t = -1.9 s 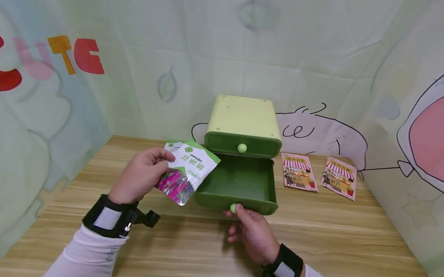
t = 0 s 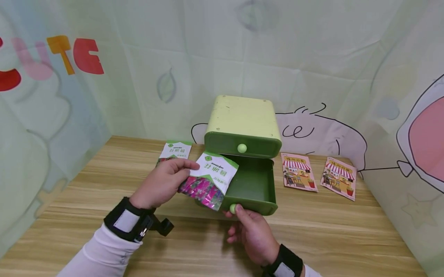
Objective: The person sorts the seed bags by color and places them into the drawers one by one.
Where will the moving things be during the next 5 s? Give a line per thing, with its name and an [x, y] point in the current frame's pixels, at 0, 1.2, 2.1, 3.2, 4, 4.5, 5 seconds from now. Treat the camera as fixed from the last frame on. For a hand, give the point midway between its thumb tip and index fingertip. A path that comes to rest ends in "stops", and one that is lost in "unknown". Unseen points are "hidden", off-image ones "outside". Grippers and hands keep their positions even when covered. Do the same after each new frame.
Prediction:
white and green seed bag with magenta flowers: [210, 181] [222, 185] [222, 178] [224, 175] [229, 176] stops
left hand: [187, 168] [200, 174] [203, 172] [209, 168] [214, 170] stops

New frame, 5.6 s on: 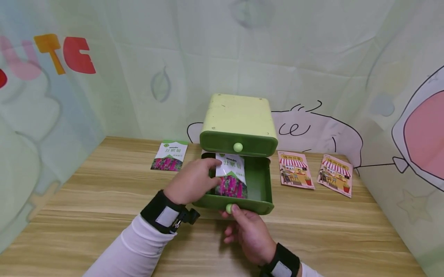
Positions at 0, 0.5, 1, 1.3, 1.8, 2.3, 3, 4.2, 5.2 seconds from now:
left hand: [215, 171] [214, 170] [214, 169] [216, 170] [216, 171] [215, 168] [200, 159] [168, 157] [167, 168]

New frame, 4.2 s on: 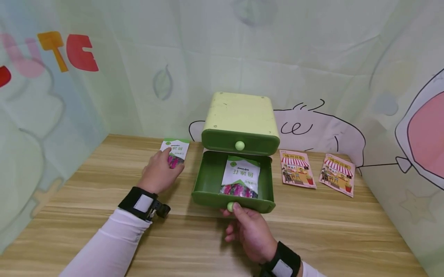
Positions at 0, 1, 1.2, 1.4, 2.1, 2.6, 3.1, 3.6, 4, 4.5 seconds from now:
white and green seed bag with magenta flowers: [173, 153] [173, 153] [172, 153] [173, 155] [175, 165] [176, 168] [177, 171] stops
left hand: [170, 155] [169, 166] [167, 166] [165, 167] [163, 178] [162, 180] [162, 181] [161, 180] [160, 177] [161, 176]

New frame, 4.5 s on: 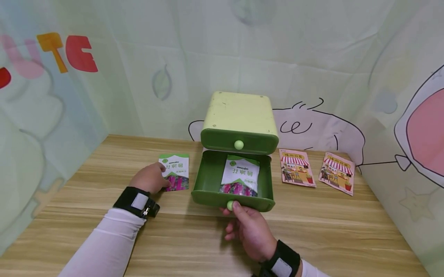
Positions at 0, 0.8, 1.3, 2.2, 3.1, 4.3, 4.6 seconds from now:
white and green seed bag with magenta flowers: [174, 172] [174, 169] [175, 169] [174, 158] [175, 154] [179, 157] [180, 157]
left hand: [161, 176] [155, 168] [153, 166] [150, 155] [151, 147] [158, 147] [159, 147]

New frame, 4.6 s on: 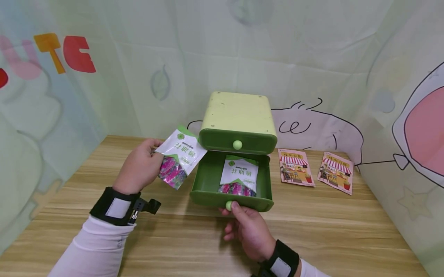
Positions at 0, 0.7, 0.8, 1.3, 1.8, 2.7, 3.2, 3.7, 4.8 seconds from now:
white and green seed bag with magenta flowers: [179, 157] [179, 158] [179, 158] [180, 160] [182, 162] [186, 168] [186, 169] [188, 173] [201, 179]
left hand: [158, 148] [158, 148] [158, 149] [157, 150] [158, 151] [164, 155] [164, 156] [166, 160] [181, 166]

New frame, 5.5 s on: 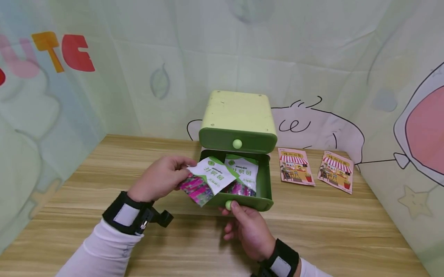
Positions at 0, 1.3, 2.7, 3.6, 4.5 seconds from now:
white and green seed bag with magenta flowers: [207, 180] [219, 176] [222, 173] stops
left hand: [187, 169] [199, 169] [205, 174] stops

